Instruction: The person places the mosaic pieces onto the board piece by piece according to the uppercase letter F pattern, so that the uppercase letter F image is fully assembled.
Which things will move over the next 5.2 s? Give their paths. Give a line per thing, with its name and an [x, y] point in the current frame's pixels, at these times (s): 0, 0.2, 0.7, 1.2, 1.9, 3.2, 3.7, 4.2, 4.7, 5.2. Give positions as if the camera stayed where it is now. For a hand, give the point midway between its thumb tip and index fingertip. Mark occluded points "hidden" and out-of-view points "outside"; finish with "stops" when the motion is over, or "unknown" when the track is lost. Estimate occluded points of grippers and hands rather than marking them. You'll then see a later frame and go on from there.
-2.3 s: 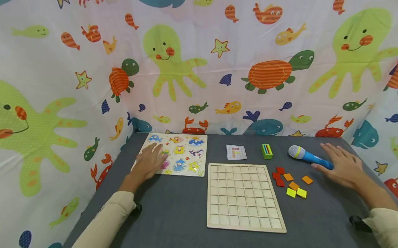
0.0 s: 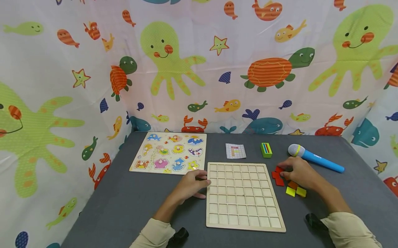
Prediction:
red square mosaic tile: [279, 169] [278, 169] [272, 168] [260, 170] [245, 171] [230, 174] stops
right hand: [278, 170] [278, 169] [271, 168] [259, 170] [246, 170] [231, 173] [230, 172] [230, 172] [231, 172] [243, 172]

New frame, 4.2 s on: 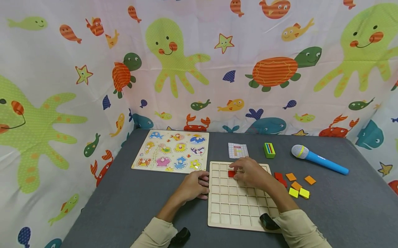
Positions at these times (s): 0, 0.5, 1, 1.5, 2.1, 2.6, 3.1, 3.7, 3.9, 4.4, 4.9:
red square mosaic tile: [279, 176] [279, 176] [279, 176] [279, 176] [279, 176] [279, 176] [279, 176] [277, 177] [277, 176] [276, 175] [268, 173]
right hand: [232, 172] [234, 172] [246, 172] [259, 170] [270, 170] [274, 171] [277, 174] [277, 175] [276, 175] [275, 174] [267, 174]

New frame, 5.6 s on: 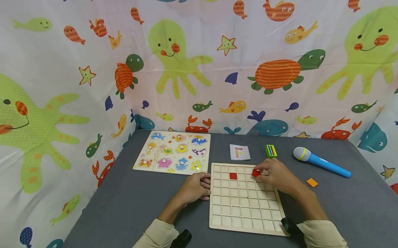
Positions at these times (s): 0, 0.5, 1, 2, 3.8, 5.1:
red square mosaic tile: [256, 173] [247, 175] [242, 176] stops
right hand: [255, 173] [247, 174] [242, 176] [242, 176] [281, 180] [286, 184]

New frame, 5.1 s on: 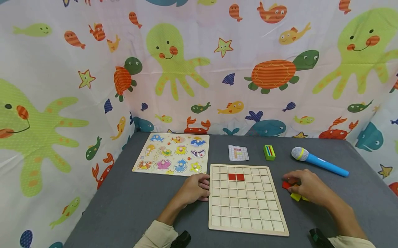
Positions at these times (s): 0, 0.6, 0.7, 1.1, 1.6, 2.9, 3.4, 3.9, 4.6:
red square mosaic tile: [286, 185] [286, 185] [286, 185] [282, 183] [277, 180] [255, 176] [250, 178] stops
right hand: [285, 183] [285, 184] [285, 184] [281, 182] [275, 180] [256, 176] [250, 177] stops

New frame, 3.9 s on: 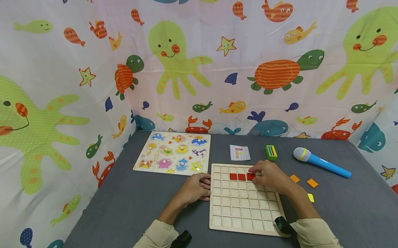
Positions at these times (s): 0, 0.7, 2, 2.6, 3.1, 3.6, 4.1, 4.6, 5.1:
right hand: [251, 176] [251, 176] [266, 176] [277, 177] [285, 177] [295, 176] [304, 176] [307, 178] [310, 178]

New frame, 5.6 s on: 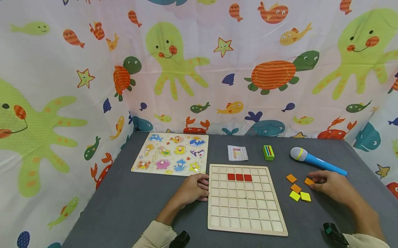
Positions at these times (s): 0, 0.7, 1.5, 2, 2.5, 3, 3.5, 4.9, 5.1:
orange square mosaic tile: [309, 181] [298, 178] [280, 176] [268, 174] [256, 176] [247, 178] [241, 178] [232, 183] [232, 184]
right hand: [308, 179] [296, 177] [278, 176] [267, 175] [256, 175] [247, 177] [240, 178] [232, 181] [232, 181]

